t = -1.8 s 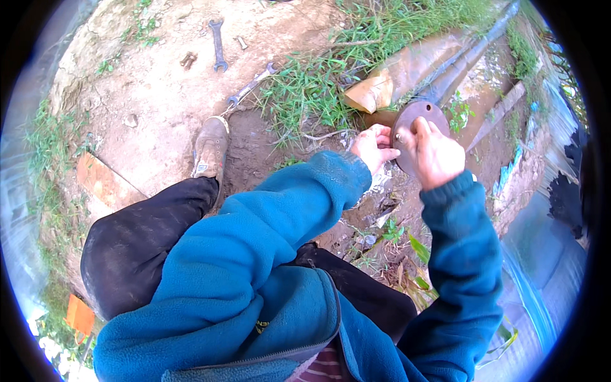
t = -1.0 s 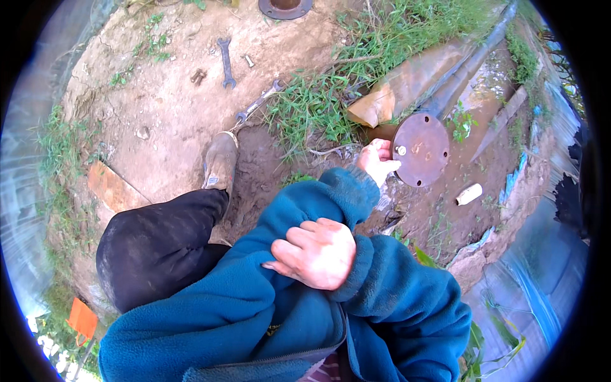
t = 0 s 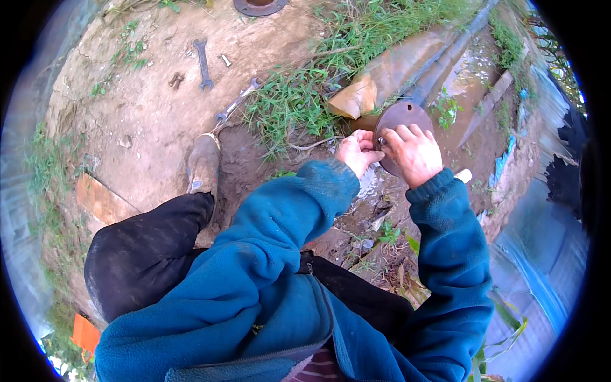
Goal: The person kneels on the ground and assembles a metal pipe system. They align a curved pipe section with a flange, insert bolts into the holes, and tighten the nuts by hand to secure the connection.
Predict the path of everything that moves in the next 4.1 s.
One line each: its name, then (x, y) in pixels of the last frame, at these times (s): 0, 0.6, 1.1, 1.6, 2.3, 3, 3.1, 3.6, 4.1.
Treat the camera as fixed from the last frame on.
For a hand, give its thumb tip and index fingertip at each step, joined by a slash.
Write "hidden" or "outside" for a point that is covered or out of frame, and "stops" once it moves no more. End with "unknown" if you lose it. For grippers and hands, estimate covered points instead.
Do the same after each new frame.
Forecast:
right hand: (391, 148)/(390, 136) (383, 143)/(393, 137) (384, 143)/(389, 139) (385, 149)/(390, 144) (378, 142)/(389, 138) stops

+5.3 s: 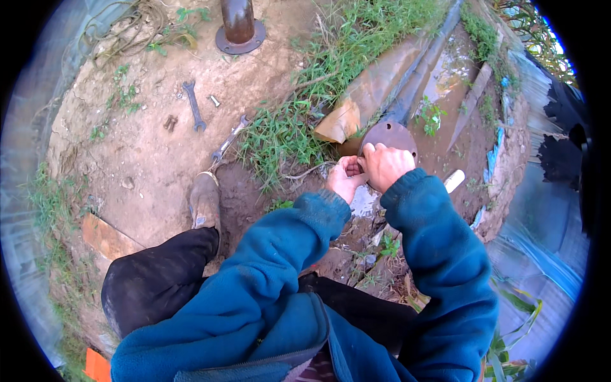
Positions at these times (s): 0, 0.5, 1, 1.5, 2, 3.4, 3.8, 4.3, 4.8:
left hand: (367, 177)/(361, 160) (371, 180)/(360, 159) (373, 180)/(363, 160) (375, 178)/(364, 157) (376, 176)/(366, 159) (372, 177)/(362, 158) (372, 177)/(363, 160) (289, 126)/(295, 128) (158, 86)/(163, 81)
right hand: (367, 163)/(373, 158) (370, 165)/(375, 159) (367, 163)/(375, 158) (367, 165)/(378, 160) (366, 164)/(379, 160) (365, 167)/(376, 159) (368, 166)/(378, 162) (231, 313)/(242, 301) (250, 250)/(228, 231)

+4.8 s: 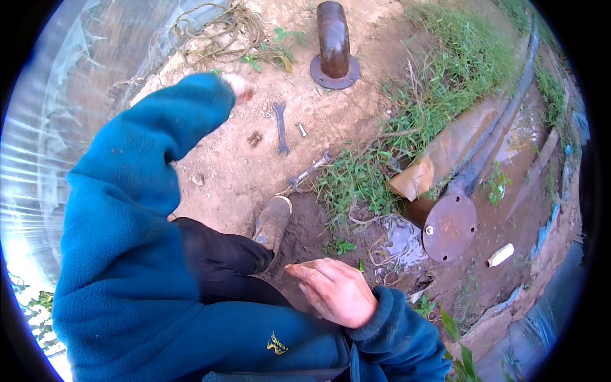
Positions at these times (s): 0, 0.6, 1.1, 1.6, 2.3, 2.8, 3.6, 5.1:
silver hex nut: (266, 113) (271, 118) hidden hidden (477, 215) (469, 228) (455, 248) (455, 248)
silver bolt: (302, 129) (302, 129) (302, 127) (332, 147) (463, 265) hidden hidden (481, 227)
left hand: (252, 99)/(257, 96) (266, 121)/(269, 115) (301, 130)/(303, 129) (324, 156)/(327, 151) (474, 214)/(477, 212) (445, 243)/(451, 242) (458, 184)/(456, 178) (437, 176)/(433, 170)
right hand: (308, 286)/(296, 266) (307, 247)/(304, 231) (311, 246)/(311, 232) (333, 223)/(339, 207) (454, 267)/(456, 258) (470, 236)/(486, 218) (433, 268)/(436, 269) (470, 225)/(472, 224)

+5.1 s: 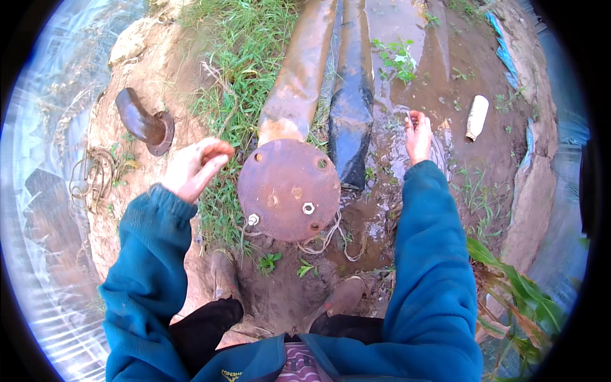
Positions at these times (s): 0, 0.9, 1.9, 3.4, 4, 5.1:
silver hex nut: (308, 208) (308, 208) (315, 207) (326, 165) (322, 167) (325, 162)
silver bolt: (411, 117) (331, 158) (345, 153) (347, 155) stops
left hand: (226, 157)/(228, 151) (330, 126)/(330, 132) (341, 143)/(343, 148) (343, 144)/(344, 147) stops
right hand: (402, 126)/(403, 122) (334, 165)/(333, 141) (328, 209)/(332, 197) (331, 174)/(344, 156) (332, 179)/(339, 169) (338, 170)/(342, 154)

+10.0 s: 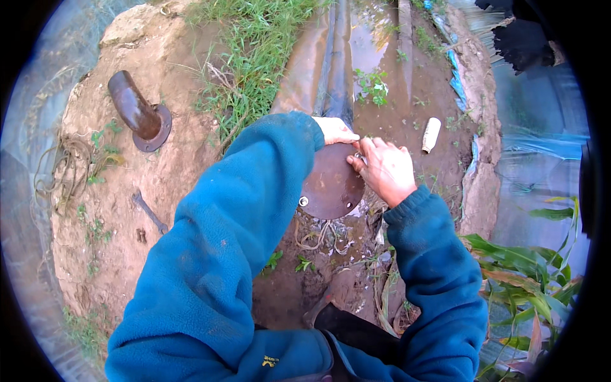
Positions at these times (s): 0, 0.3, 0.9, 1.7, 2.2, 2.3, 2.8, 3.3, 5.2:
rusty bolts with nuts: (141, 235) (141, 235) (141, 235) (141, 235) (141, 235) (141, 235) (141, 235) (142, 230) (203, 218)
left hand: (358, 141)/(355, 148) (358, 142)/(353, 146) (358, 141)/(354, 144) (354, 140)/(353, 143) (357, 143)/(357, 147) (357, 143)/(359, 146) (161, 94)/(160, 89) (148, 235)/(140, 224) (211, 225)/(211, 207)
right hand: (357, 163)/(366, 151) (356, 156)/(367, 148) (355, 161)/(367, 152) (355, 159)/(362, 150) (357, 160)/(364, 151) (358, 159)/(367, 153) (217, 298)/(203, 256) (289, 312)/(284, 308) (224, 208)/(218, 225)

